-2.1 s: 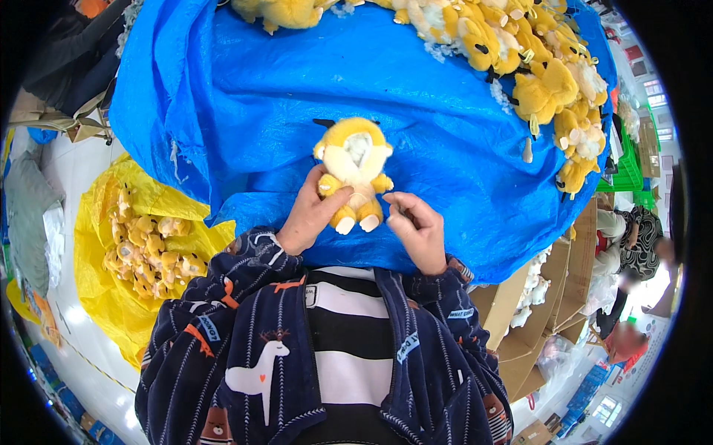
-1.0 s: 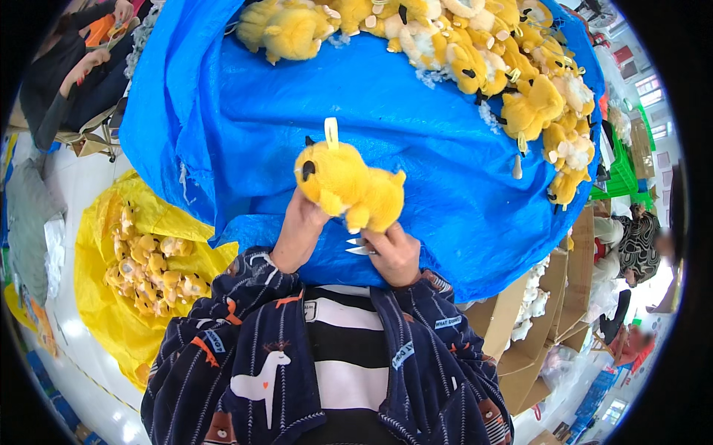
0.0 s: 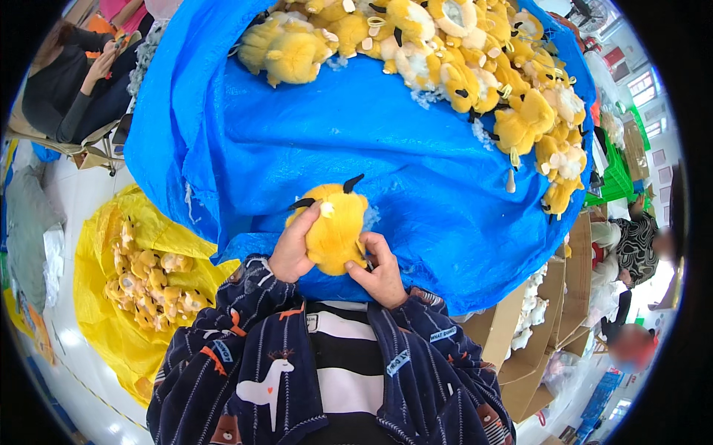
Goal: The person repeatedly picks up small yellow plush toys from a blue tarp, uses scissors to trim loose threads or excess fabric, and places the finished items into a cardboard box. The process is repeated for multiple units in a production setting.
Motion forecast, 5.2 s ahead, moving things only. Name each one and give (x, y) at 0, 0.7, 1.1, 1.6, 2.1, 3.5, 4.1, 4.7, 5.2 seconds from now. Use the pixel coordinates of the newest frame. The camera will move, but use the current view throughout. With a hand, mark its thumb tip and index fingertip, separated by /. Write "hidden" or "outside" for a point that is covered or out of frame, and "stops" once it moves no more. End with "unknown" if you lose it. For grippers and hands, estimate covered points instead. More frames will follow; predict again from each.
yellow plush toy: (333, 228) (302, 230) hidden hidden hidden hidden hidden hidden hidden
yellow plush toy: (457, 82) (457, 82) (457, 82) (449, 114) (411, 209) (345, 259) (358, 251) (360, 264) (354, 260)
small thread scissors: (367, 256) (414, 198) (455, 178) (495, 158) (474, 219) hidden (398, 223) (355, 290) (401, 257)
left hand: (319, 206)/(338, 199) (291, 227)/(286, 201) (169, 215)/(204, 208) (320, 222)/(327, 209) (351, 231)/(346, 192) (343, 247)/(342, 232) (356, 274)/(361, 235) (357, 287)/(360, 249) (356, 277)/(358, 243)
right hand: (348, 264)/(357, 239) (386, 201)/(386, 200) (460, 112)/(481, 104) (484, 140)/(487, 134) (458, 213)/(454, 208) (352, 254)/(364, 233) (366, 242)/(372, 224) (346, 301)/(344, 276) (373, 257)/(381, 237)

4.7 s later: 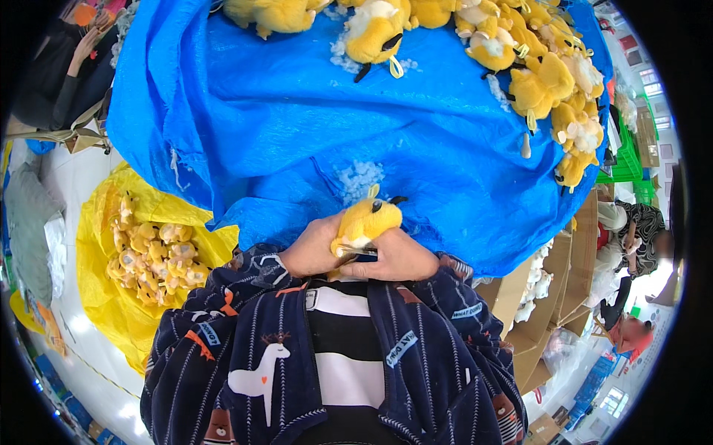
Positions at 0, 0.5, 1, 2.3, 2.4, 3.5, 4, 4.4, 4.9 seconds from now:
yellow plush toy: (362, 228) (355, 223) (341, 185) (331, 166) (331, 166) (337, 176) (335, 176) (330, 170) (326, 166)
small thread scissors: (356, 257) (407, 221) (411, 214) (350, 209) (350, 209) (372, 200) (389, 216) (354, 239) (370, 217)
left hand: (359, 253)/(361, 211) (358, 242)/(360, 204) (341, 205)/(352, 183) (332, 165)/(354, 162) (333, 165)/(354, 161) (330, 171)/(352, 168) (330, 171)/(350, 168) (333, 175)/(350, 166) (337, 176)/(343, 161)
right hand: (347, 269)/(345, 241) (376, 221)/(385, 198) (391, 207)/(395, 190) (354, 220)/(358, 198) (354, 220)/(357, 198) (371, 207)/(378, 187) (366, 217)/(380, 195) (342, 227)/(346, 218) (364, 218)/(368, 196)

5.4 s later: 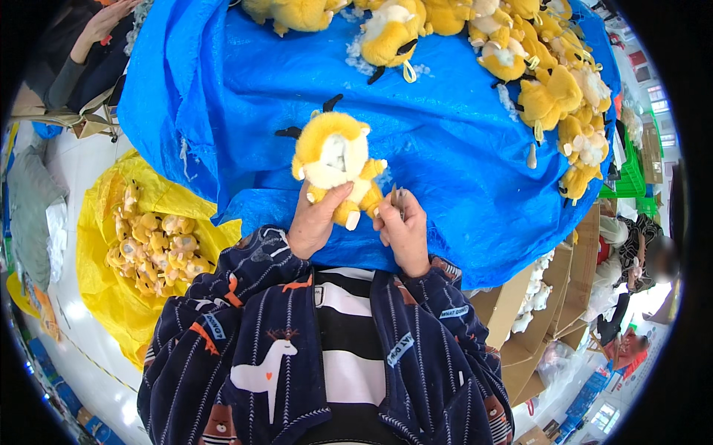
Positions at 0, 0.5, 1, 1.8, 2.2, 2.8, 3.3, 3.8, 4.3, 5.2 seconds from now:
yellow plush toy: (338, 167) (343, 164) (347, 165) (343, 165) (322, 188) hidden hidden hidden hidden hidden
yellow plush toy: (391, 33) (391, 33) (391, 33) (391, 33) (391, 33) (400, 31) (420, 175) (341, 181) (367, 190) (360, 212)
small thread scissors: (398, 202) (355, 223) (395, 208) (408, 207) (393, 191) (438, 62) (496, 192) (423, 188) (386, 196) hidden
left hand: (349, 185)/(345, 159) (350, 188)/(346, 163) (350, 184)/(356, 161) (326, 167)/(335, 148) (306, 182)/(318, 157) (84, 241)/(89, 215) (369, 199)/(376, 127) (337, 178)/(349, 155) (363, 200)/(361, 171) (357, 205)/(359, 184)
right hand: (376, 209)/(380, 207) (355, 224)/(360, 205) (365, 212)/(372, 196) (375, 215)/(398, 183) (367, 195)/(370, 175) (412, 58)/(418, 62) (466, 189)/(466, 173) (394, 196)/(400, 171) (372, 192)/(375, 180) (373, 207)/(380, 182)

